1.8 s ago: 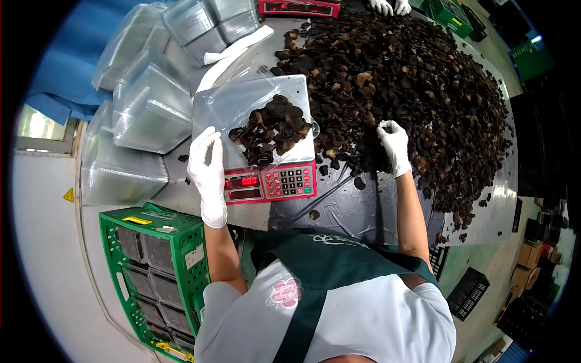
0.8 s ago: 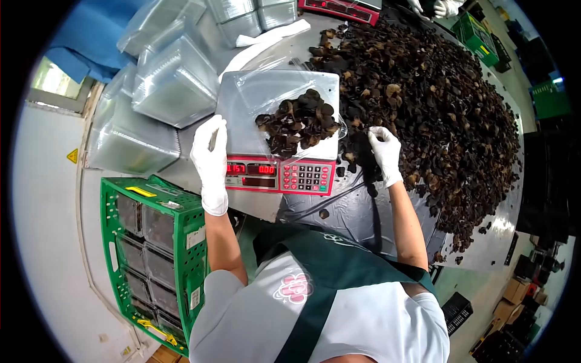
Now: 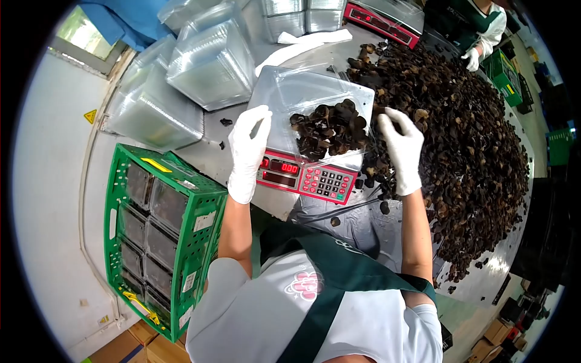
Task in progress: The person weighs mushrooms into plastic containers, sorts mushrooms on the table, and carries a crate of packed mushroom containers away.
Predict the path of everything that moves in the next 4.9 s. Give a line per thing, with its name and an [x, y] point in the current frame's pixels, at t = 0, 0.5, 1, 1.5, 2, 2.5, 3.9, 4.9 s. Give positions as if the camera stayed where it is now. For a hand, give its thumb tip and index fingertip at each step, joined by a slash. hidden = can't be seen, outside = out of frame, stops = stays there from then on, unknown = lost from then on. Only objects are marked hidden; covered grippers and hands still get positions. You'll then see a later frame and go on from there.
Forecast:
clear plastic clamshell container: [327, 123] [327, 123] [326, 119] [333, 128] [337, 132] [253, 152] hidden hidden
clear plastic clamshell container: hidden hidden hidden hidden hidden hidden [198, 30] [297, 113]
left hand: [267, 120]/[265, 113] [265, 114]/[256, 101] [269, 77]/[269, 72] [303, 163]/[290, 149] [299, 159]/[299, 156] [186, 174]/[191, 164] [194, 66]/[185, 62] [385, 246]/[398, 236]
right hand: [381, 118]/[385, 110] [395, 137]/[399, 126] [400, 156]/[400, 149] [374, 139]/[369, 136] [370, 157]/[370, 155] [302, 213]/[300, 200] [403, 219]/[403, 215] [452, 266]/[459, 272]

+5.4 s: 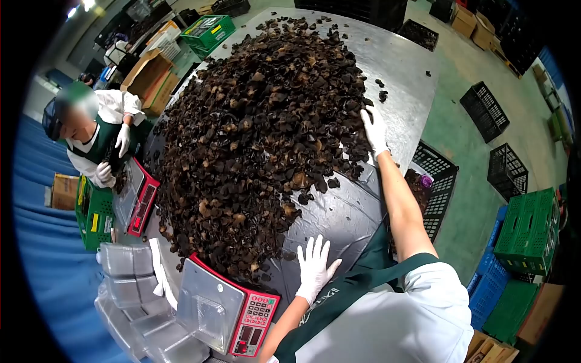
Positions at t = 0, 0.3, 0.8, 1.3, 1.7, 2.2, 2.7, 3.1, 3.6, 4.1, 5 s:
brown mushroom piece: hidden hidden hidden hidden hidden [381, 104] [415, 152] hidden hidden hidden hidden
right hand: [362, 113]/[367, 109] [279, 162]/[277, 148] [329, 143]/[340, 132] [314, 140]/[311, 136] [352, 107]/[352, 94] [379, 108]/[380, 100] [417, 143]/[411, 142] [431, 172]/[438, 164] [311, 190]/[317, 163] [326, 269]/[325, 264] [330, 270]/[320, 264]

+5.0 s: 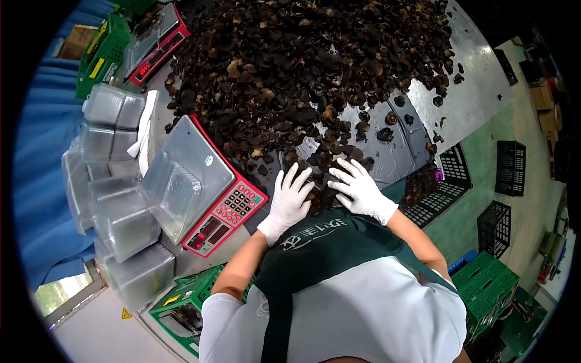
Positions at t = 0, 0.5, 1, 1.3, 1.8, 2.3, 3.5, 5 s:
handful of dark mushrooms: [321, 186] [318, 197] [317, 189] [321, 188] [335, 182] [331, 190] [173, 191] hidden
left hand: [308, 198]/[312, 182] [328, 168]/[323, 142] [304, 203]/[299, 181] [312, 216]/[302, 176] [312, 217]/[308, 173] [331, 203]/[333, 172] [176, 200]/[150, 182] [324, 213]/[327, 175]
right hand: [339, 196]/[332, 183] [342, 148]/[339, 131] [385, 146]/[391, 130] [346, 175]/[352, 151] [361, 209]/[369, 161] [341, 195]/[336, 162] [188, 179]/[171, 156] [348, 186]/[347, 138]

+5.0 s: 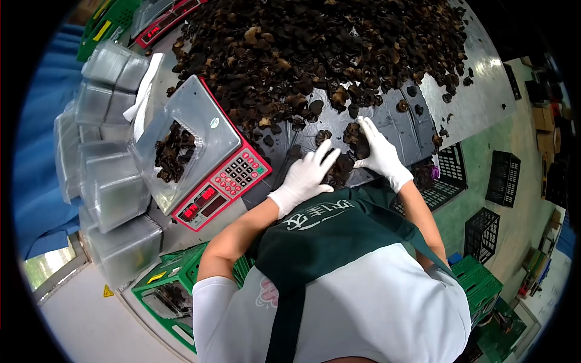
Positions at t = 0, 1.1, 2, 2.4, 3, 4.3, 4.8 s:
handful of dark mushrooms: [341, 163] [285, 127] [279, 138] [161, 156] hidden hidden hidden
left hand: [330, 191]/[338, 150] [276, 116]/[291, 105] [261, 117]/[276, 113] [148, 146]/[136, 136] [314, 193]/[304, 150] [286, 126]/[306, 120] [287, 130]/[301, 126]
right hand: [356, 166]/[361, 117] [356, 129]/[355, 113] [340, 125]/[343, 101] [327, 151]/[319, 131] [345, 105]/[345, 82] [354, 103]/[354, 89] [348, 111]/[357, 89]

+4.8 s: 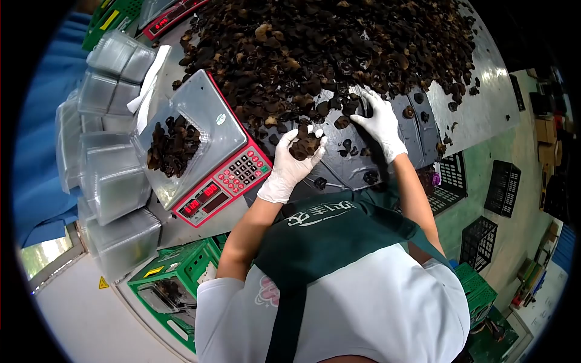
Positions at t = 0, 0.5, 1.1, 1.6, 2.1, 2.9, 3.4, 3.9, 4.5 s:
handful of dark mushrooms: [304, 145] [306, 147] [305, 142] [277, 132] [162, 150] hidden hidden hidden hidden
left hand: [293, 130]/[308, 127] [294, 133]/[311, 130] [288, 128]/[308, 120] [254, 121]/[285, 109] [150, 142]/[139, 132] [282, 207]/[283, 188] [322, 190]/[329, 170] [327, 148]/[320, 134] [318, 130]/[319, 121]
right hand: [355, 115]/[365, 93] [349, 99]/[352, 90] [319, 131]/[314, 118] [370, 161]/[381, 131] [369, 148]/[376, 128] [372, 188]/[379, 187] [376, 164]/[381, 168] [340, 130]/[351, 94] [333, 121]/[329, 112]

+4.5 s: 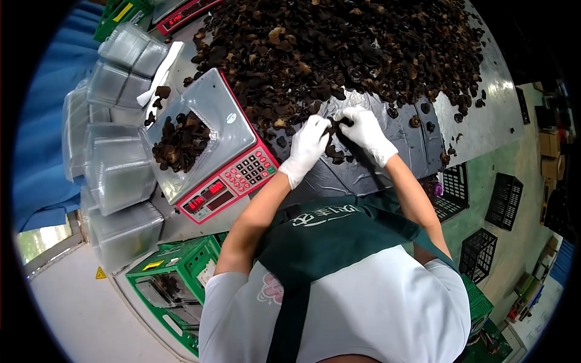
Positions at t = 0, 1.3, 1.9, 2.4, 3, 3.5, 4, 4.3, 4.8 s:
clear plastic clamshell container: [181, 142] [181, 142] [181, 142] [181, 142] [181, 142] [181, 142] [181, 142] [179, 146] [195, 145]
handful of dark mushrooms: [330, 145] [317, 139] [314, 153] [301, 148] [286, 145] [183, 135] hidden hidden hidden
left hand: [326, 135]/[327, 125] [315, 126]/[316, 124] [315, 140]/[316, 132] [284, 129]/[303, 123] [272, 127]/[287, 122] [187, 138]/[178, 128] [126, 176]/[125, 170] [150, 169]/[142, 163] [176, 171]/[160, 158]
right hand: [341, 126]/[337, 118] [367, 124]/[373, 109] [350, 138]/[347, 125] [331, 128]/[328, 120] [342, 124]/[342, 108] [345, 128]/[344, 116] [337, 126]/[337, 114] [329, 117]/[328, 98] [329, 119]/[331, 115]

